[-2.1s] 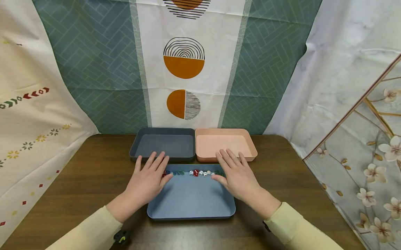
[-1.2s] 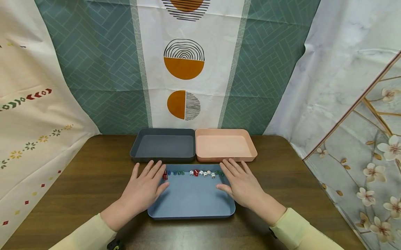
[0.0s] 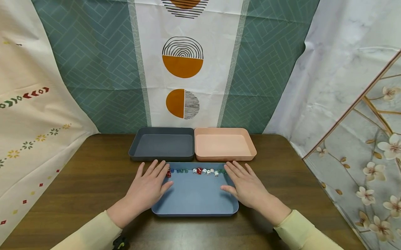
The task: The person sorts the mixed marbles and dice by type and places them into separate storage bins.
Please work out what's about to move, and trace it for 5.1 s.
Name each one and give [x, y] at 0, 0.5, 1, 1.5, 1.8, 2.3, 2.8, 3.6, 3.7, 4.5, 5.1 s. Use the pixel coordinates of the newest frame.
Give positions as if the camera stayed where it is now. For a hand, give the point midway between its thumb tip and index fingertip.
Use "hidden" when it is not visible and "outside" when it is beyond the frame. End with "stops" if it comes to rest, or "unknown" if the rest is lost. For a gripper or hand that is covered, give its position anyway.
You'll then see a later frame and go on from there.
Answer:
small red die: [169, 174] [169, 174] [169, 174] [169, 174] [169, 174] [169, 174] [169, 174] [176, 173] [176, 173] [176, 172] [174, 162]
left hand: [168, 175] [170, 173] [168, 172] [166, 175] [166, 175] [167, 176] [169, 178] [169, 177] [169, 177] [168, 173] [164, 164]

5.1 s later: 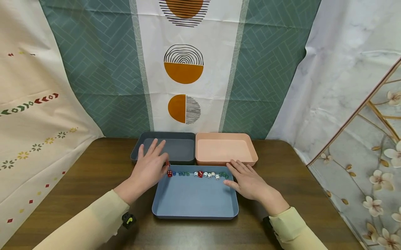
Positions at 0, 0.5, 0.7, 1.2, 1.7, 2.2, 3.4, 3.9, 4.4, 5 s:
small red die: [168, 164] [168, 154] [169, 151] [170, 144] [172, 140] [173, 138] hidden hidden hidden [180, 143]
left hand: [164, 168] [164, 157] [166, 154] [167, 147] [169, 143] [170, 141] [175, 141] [177, 142] [178, 142] [174, 142]

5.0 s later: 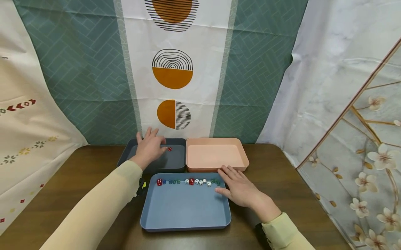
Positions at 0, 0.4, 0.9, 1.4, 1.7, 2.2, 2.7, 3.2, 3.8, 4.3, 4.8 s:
large red die: [159, 182] [159, 182] [159, 182] [159, 182] [159, 182] [159, 182] [159, 182] [158, 182] [159, 181] [158, 173] [157, 164]
left hand: [163, 148] [162, 152] [163, 162] [161, 173] [160, 178] [160, 183] [158, 185] [157, 186] [156, 185] [155, 178] [154, 168]

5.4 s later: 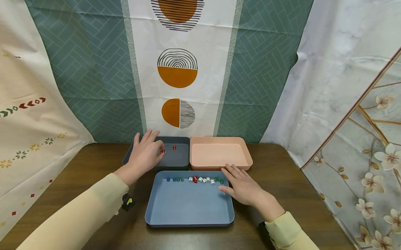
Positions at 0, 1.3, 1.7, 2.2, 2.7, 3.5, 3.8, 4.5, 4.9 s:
large red die: [162, 152] [166, 141] [165, 141] [166, 140] [167, 140] [171, 143] stops
left hand: [159, 154] [163, 144] [163, 143] [163, 142] [164, 143] [165, 140] [166, 140] [168, 143] [172, 146]

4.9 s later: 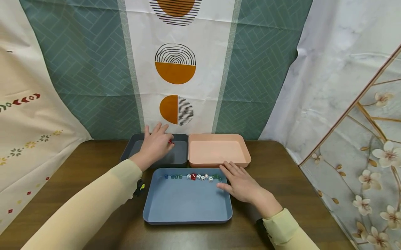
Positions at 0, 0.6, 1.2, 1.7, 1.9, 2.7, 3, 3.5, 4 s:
left hand: [170, 143] [176, 154] [184, 165] [186, 172] [188, 176] [188, 181] [188, 182] [185, 185] [185, 184]

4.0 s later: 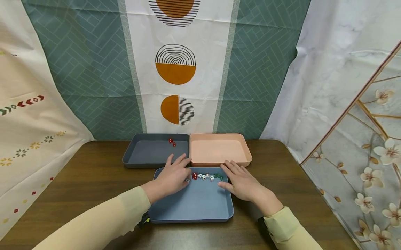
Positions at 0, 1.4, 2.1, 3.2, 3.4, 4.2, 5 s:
small white die: [187, 181] [181, 161] [178, 151] hidden hidden [172, 152] hidden
left hand: [186, 184] [178, 164] [174, 154] [168, 141] [168, 141] [168, 141] [173, 144]

